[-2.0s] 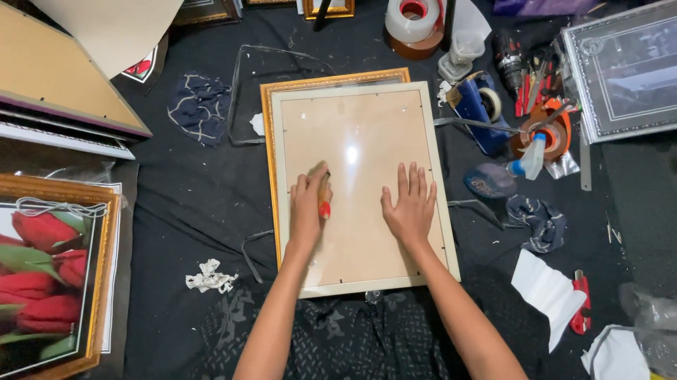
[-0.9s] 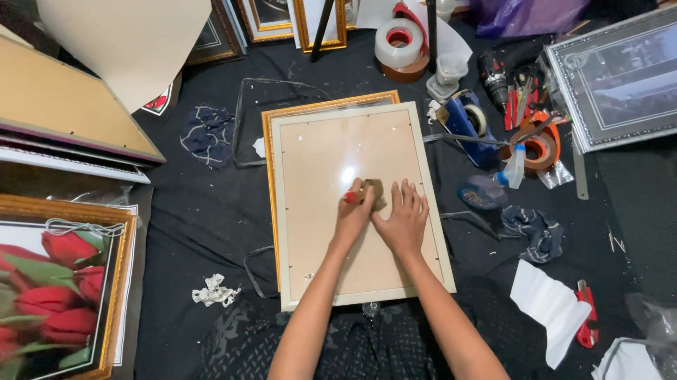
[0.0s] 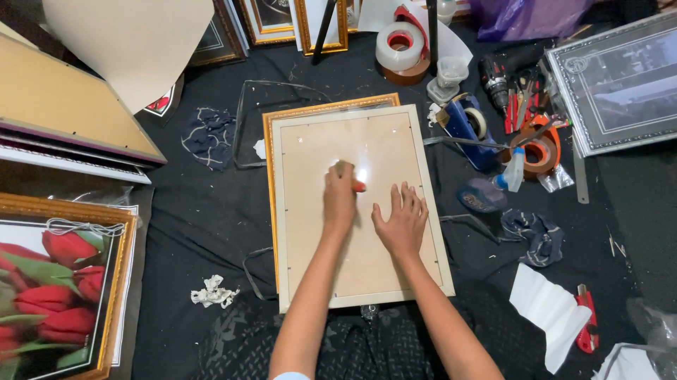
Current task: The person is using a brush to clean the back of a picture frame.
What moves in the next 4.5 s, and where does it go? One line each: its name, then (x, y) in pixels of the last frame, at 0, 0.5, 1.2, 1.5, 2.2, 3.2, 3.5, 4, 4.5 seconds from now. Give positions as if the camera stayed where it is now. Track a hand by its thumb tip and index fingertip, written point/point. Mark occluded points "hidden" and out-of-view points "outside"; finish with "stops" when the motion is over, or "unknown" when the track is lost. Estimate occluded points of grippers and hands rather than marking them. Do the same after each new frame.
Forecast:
paintbrush with red-tipped wooden handle: (347, 177) (387, 163) (368, 161) (403, 152) (363, 151) (331, 143) (404, 129) (270, 129) (394, 107)
left hand: (357, 185)/(354, 171) (397, 161)/(394, 159) (371, 171)/(373, 151) (411, 149)/(409, 151) (368, 160)/(369, 141) (329, 147)/(331, 133) (417, 124)/(413, 127) (274, 135)/(267, 124) (405, 108)/(403, 107)

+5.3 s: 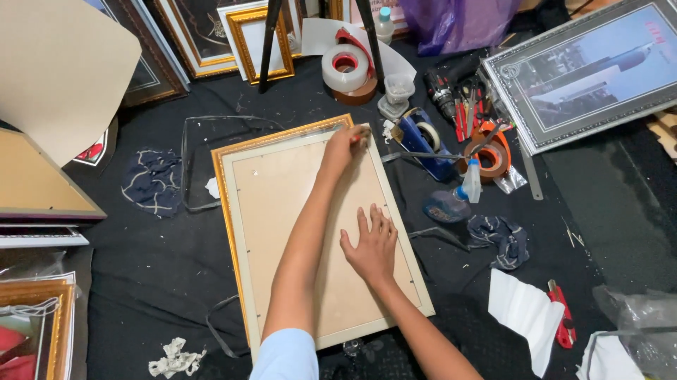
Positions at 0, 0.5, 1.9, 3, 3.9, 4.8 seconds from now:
paintbrush with red-tipped wooden handle: (359, 136) (262, 167) (247, 327) (358, 132) (359, 131) (315, 155)
left hand: (367, 147)/(368, 129) (267, 167)/(268, 157) (251, 338)/(259, 325) (369, 130)/(363, 127) (371, 128)/(363, 127) (317, 160)/(314, 147)

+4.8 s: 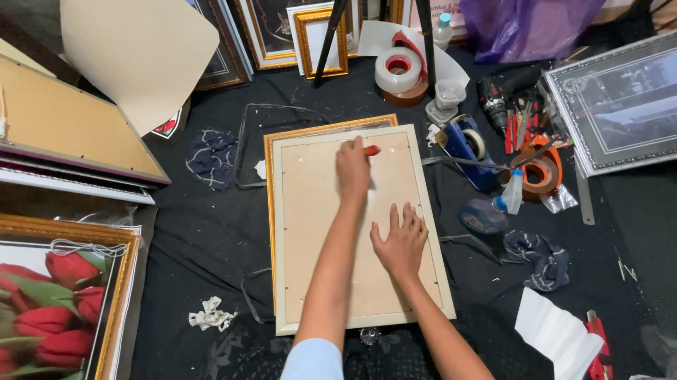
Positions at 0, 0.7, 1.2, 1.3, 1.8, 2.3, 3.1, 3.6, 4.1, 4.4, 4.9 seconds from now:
paintbrush with red-tipped wooden handle: (361, 150) (283, 164) (401, 160) (420, 163) (272, 182) (288, 194) (294, 245) (297, 245) (289, 227) (356, 238) (438, 216)
left hand: (362, 156)/(360, 142) (288, 159)/(281, 157) (409, 167)/(404, 155) (430, 166)/(421, 164) (278, 178)/(276, 180) (296, 193)/(294, 189) (304, 237)/(306, 237) (307, 242)/(311, 241) (302, 226)/(302, 225) (365, 242)/(360, 241) (300, 233)/(282, 224)
right hand: (374, 226)/(393, 208) (374, 224)/(392, 209) (381, 226)/(395, 212) (379, 224)/(396, 209) (369, 217)/(388, 201) (383, 213)/(389, 202) (425, 233)/(430, 240) (427, 247)/(434, 250) (424, 234)/(437, 231) (360, 265)/(360, 226) (431, 221)/(442, 221)

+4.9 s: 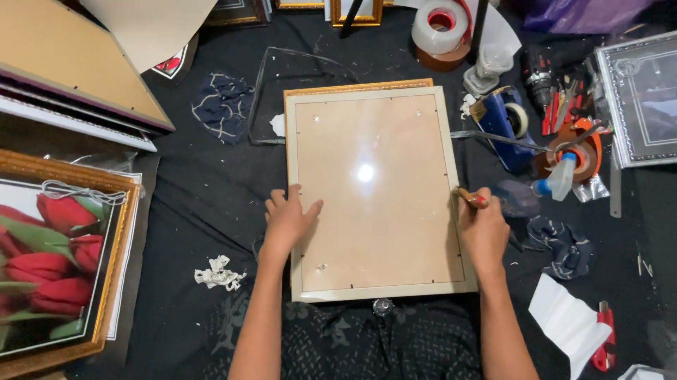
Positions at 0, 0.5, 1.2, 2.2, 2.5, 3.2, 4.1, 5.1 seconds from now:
paintbrush with red-tipped wooden handle: (470, 197) (389, 215) (331, 277) (386, 271) (494, 254) (460, 223) (451, 216) (453, 217)
left hand: (320, 202)/(299, 190) (322, 206)/(311, 199) (330, 222)/(330, 193) (342, 235)/(330, 190) (343, 234)/(330, 190) (346, 233)/(344, 194) (334, 226)/(336, 191) (333, 235)/(325, 189)
right hand: (462, 202)/(473, 203) (372, 213)/(380, 224) (313, 281)/(313, 262) (366, 275)/(375, 274) (477, 255)/(481, 250) (450, 213)/(449, 202) (446, 211)/(455, 192) (447, 213)/(444, 198)

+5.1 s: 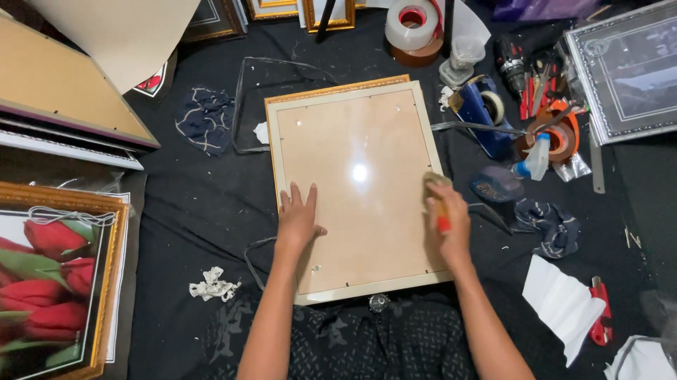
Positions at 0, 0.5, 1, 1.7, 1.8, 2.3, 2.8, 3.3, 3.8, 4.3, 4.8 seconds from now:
paintbrush with red-tipped wooden handle: (438, 203) (399, 215) (378, 227) (386, 218) (348, 249) (438, 197) (381, 222) (329, 175) (308, 174) (394, 226) (354, 189)
left hand: (325, 233)/(313, 188) (325, 231)/(314, 189) (325, 230)/(314, 188) (325, 230)/(314, 187) (319, 226)/(313, 186) (326, 230)/(314, 186) (367, 229)/(366, 216) (342, 176)/(330, 172) (320, 176)/(317, 170) (404, 239)/(396, 237) (354, 203)/(361, 182)
right hand: (432, 200)/(428, 186) (389, 212)/(391, 200) (374, 235)/(362, 227) (384, 231)/(372, 218) (350, 263)/(339, 256) (432, 202)/(423, 192) (369, 227)/(373, 221) (409, 208)/(412, 203) (426, 210)/(436, 191) (424, 208)/(434, 189) (423, 209)/(429, 195)

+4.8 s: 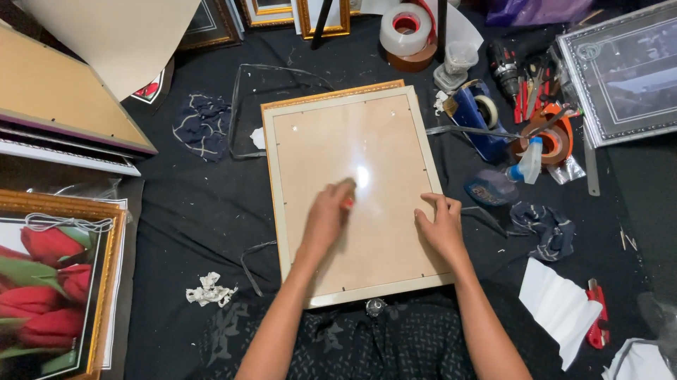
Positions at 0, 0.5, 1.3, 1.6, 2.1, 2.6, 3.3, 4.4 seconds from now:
paintbrush with red-tipped wooden handle: (348, 194) (273, 175) (286, 175) (375, 210) (274, 175) (380, 228) (382, 229) (314, 184)
left hand: (348, 208)/(355, 187) (278, 180)/(278, 175) (294, 178)/(290, 171) (389, 223)/(380, 213) (280, 183)/(275, 180) (391, 243)/(391, 235) (372, 237)/(388, 222) (331, 187)/(325, 183)
right hand: (417, 213)/(423, 199) (418, 214)/(424, 200) (418, 214)/(423, 201) (418, 213)/(423, 200) (418, 213)/(423, 201) (418, 207)/(422, 207) (407, 202)/(407, 194) (409, 206)/(408, 195)

